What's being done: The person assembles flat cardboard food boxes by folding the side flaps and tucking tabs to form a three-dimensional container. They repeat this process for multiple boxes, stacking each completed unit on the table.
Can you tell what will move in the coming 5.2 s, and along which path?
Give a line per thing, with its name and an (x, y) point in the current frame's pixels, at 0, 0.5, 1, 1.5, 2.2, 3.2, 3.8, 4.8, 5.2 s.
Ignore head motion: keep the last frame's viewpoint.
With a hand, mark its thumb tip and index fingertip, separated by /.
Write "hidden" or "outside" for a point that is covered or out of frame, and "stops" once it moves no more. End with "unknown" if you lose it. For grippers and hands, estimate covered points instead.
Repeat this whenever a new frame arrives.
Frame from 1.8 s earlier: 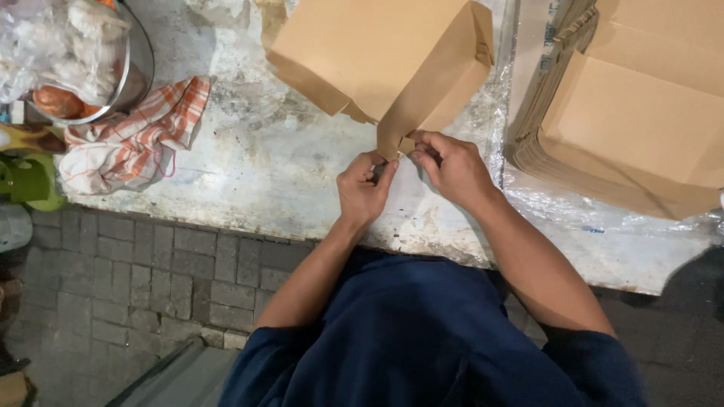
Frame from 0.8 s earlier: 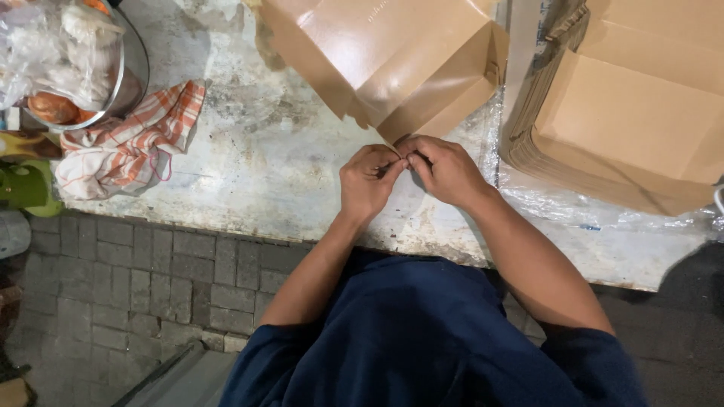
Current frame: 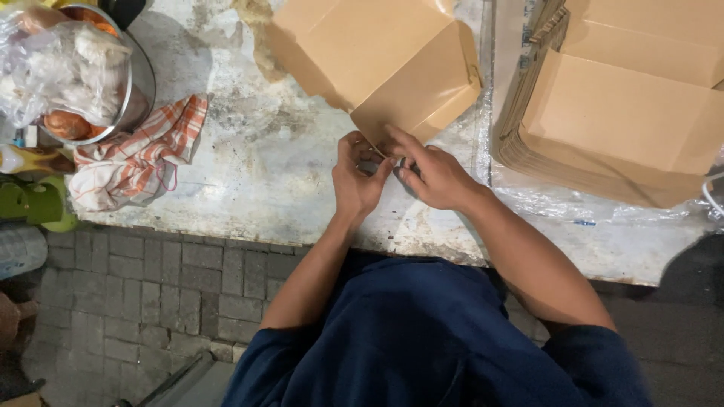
brown cardboard food box: (379, 62) (377, 102) (373, 95) (364, 88) (385, 80) (412, 81) (437, 81) (435, 85) (399, 77)
left hand: (393, 158)/(367, 135) (321, 171)/(317, 144) (426, 133)/(412, 111) (385, 139)/(396, 131) (380, 137)/(368, 128) (378, 149)/(382, 143) (390, 154)/(393, 152) (385, 143)/(366, 119) (351, 125)/(335, 100)
right hand: (404, 171)/(391, 126) (443, 113)/(477, 80) (447, 126)/(462, 86) (426, 121)/(427, 115) (419, 137)/(416, 136) (424, 136)/(421, 135) (418, 144)/(419, 145) (392, 167)/(393, 150) (410, 155)/(409, 135)

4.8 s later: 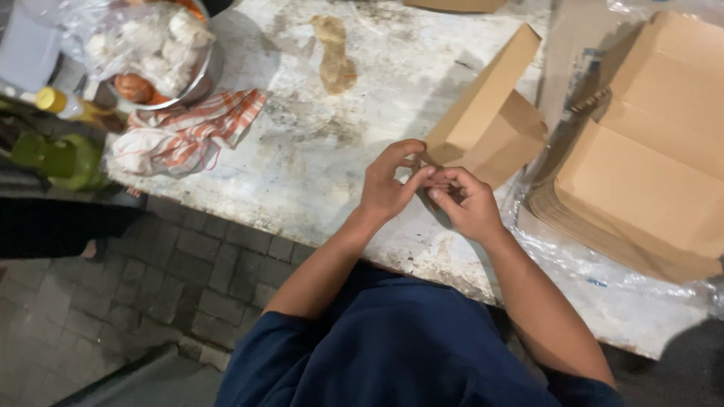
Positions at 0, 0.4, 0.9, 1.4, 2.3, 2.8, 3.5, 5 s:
brown cardboard food box: (489, 127) (458, 114) (430, 112) (408, 107) (411, 147) (393, 145) (389, 151) (388, 154)
left hand: (433, 167)/(422, 142) (404, 145)/(394, 121) (381, 133)/(368, 127) (363, 138)/(338, 113) (362, 113)/(340, 81) (467, 194)/(454, 164) (420, 181)/(421, 176) (426, 197)/(429, 189)
right hand: (431, 191)/(434, 176) (451, 183)/(453, 165) (470, 177)/(479, 166) (475, 165)/(515, 135) (464, 176)/(479, 132) (471, 165)/(460, 148) (442, 185)/(450, 166) (439, 193)/(446, 197)

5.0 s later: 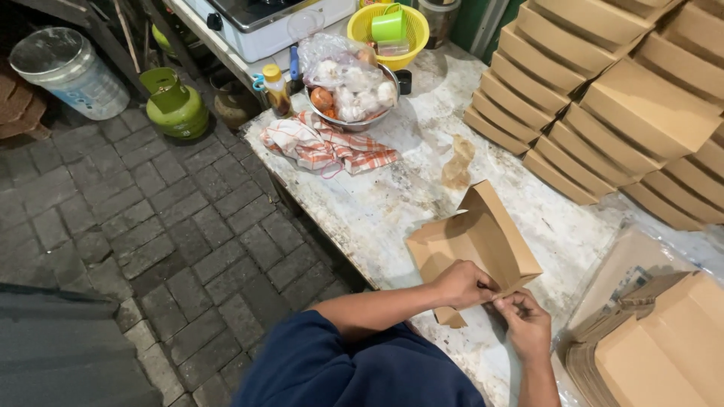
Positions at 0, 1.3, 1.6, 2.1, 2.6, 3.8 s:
brown cardboard food box: (475, 249) (480, 245) (480, 245) (480, 245) (480, 245) (498, 253)
left hand: (496, 295)/(498, 292) (388, 231)/(388, 225) (388, 232)/(387, 228) (382, 232)/(383, 230) (381, 235)/(384, 225) (440, 263)/(438, 259)
right hand: (498, 301)/(503, 306) (493, 298)/(506, 318) (503, 301)/(513, 321) (513, 295)/(518, 314) (509, 282)/(514, 287) (435, 288)/(440, 279)

